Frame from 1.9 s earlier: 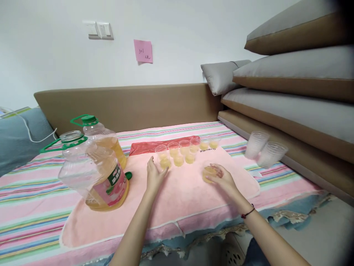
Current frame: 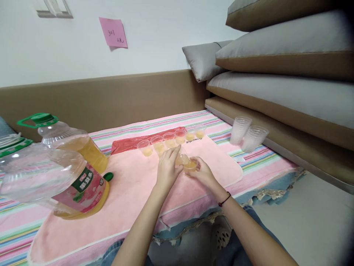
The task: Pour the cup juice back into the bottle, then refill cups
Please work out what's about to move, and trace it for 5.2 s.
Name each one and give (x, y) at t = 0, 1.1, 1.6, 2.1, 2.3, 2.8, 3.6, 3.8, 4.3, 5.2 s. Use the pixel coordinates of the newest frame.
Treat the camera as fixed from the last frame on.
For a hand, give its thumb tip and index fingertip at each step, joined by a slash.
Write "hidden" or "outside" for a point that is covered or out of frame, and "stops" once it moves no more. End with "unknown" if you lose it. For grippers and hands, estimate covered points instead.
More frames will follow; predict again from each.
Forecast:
clear plastic cup: (179, 159) (181, 156) (182, 155) (181, 154) (177, 154) (149, 144) (156, 140) (156, 141) (156, 141) (150, 144)
left hand: (178, 164)/(181, 146) (180, 161)/(186, 144) (181, 160)/(189, 145) (181, 160)/(180, 142) (181, 159)/(175, 142) (156, 147)/(148, 136) (158, 144)/(169, 140) (160, 145)/(170, 141) (157, 147)/(168, 144) (151, 149)/(162, 141)

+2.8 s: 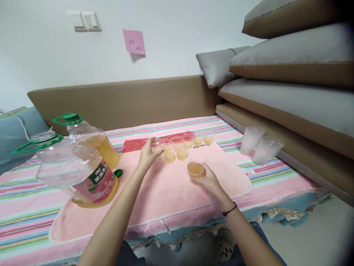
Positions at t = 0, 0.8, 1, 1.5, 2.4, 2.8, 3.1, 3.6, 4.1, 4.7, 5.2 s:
clear plastic cup: (157, 146) (164, 143) (164, 144) (164, 144) (158, 147) (163, 159) (187, 178) (266, 137) (274, 132) (272, 140) hidden
left hand: (164, 149)/(157, 138) (166, 146)/(176, 143) (168, 147)/(177, 145) (164, 149)/(175, 148) (159, 151)/(169, 144) (174, 168)/(162, 146) (192, 190)/(181, 160) (175, 181)/(161, 159) (155, 180)/(141, 161) (154, 181)/(138, 163) (132, 189)/(115, 178)
right hand: (191, 178)/(195, 166) (192, 180)/(195, 166) (192, 180)/(196, 166) (193, 180)/(200, 164) (194, 181)/(201, 163) (200, 174)/(208, 155) (194, 194)/(188, 157) (266, 144)/(255, 126) (278, 134)/(267, 119) (261, 133)/(262, 115) (191, 179)/(198, 163)

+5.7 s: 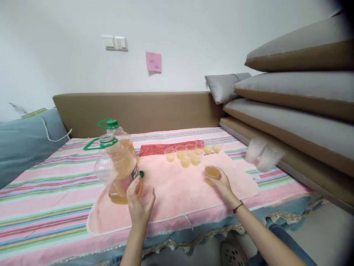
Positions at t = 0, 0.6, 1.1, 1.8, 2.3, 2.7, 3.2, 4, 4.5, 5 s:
clear plastic cup: (212, 175) (189, 163) (150, 141) (128, 142) (127, 142) (126, 142) (129, 139) (128, 137) (129, 135) (128, 133)
left hand: (151, 188)/(139, 179) (134, 191)/(101, 195) (131, 195)/(102, 191) (132, 196)/(104, 193) (131, 197)/(104, 193) stops
right hand: (206, 176)/(211, 167) (182, 167)/(184, 153) (138, 142)/(142, 131) (109, 147)/(117, 134) (109, 148)/(114, 134) (107, 148)/(113, 135) (111, 146)/(115, 134) (110, 146)/(111, 136) stops

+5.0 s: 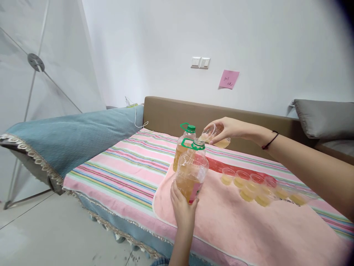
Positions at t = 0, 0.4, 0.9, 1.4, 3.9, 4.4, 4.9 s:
clear plastic cup: (216, 137) (216, 135) (214, 132) (201, 132) hidden hidden hidden
right hand: (209, 142)/(203, 133) (209, 143)/(203, 134) (208, 143)/(203, 134) (205, 140)/(197, 135) outside (309, 211)/(310, 199) (271, 190)/(274, 185)

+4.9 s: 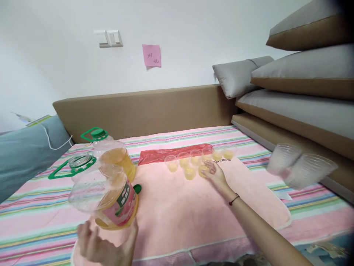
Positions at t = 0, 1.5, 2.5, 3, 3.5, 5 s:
clear plastic cup: (204, 169) (219, 188) (214, 190) (213, 189) (214, 190) (332, 168)
clear plastic cup: (189, 171) (202, 204) (204, 204) (204, 203) (204, 203) (201, 200)
right hand: (201, 170)/(206, 162) (219, 197)/(218, 180) (217, 195)/(208, 181) (213, 196)/(198, 191) (215, 195)/(201, 191) (325, 177)/(340, 170)

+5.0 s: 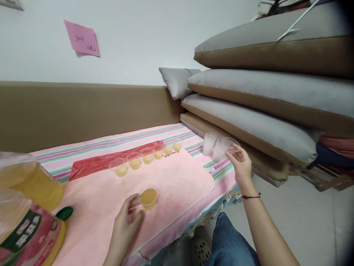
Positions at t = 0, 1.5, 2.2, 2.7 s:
clear plastic cup: (177, 146) (176, 147) (180, 163) (164, 188)
left hand: (142, 208)/(138, 197) (132, 210)/(131, 202) (137, 212)/(135, 203) (132, 220)/(137, 203)
right hand: (223, 154)/(229, 148) (175, 150)/(180, 144) (177, 166)/(181, 154) (164, 195)/(162, 179)

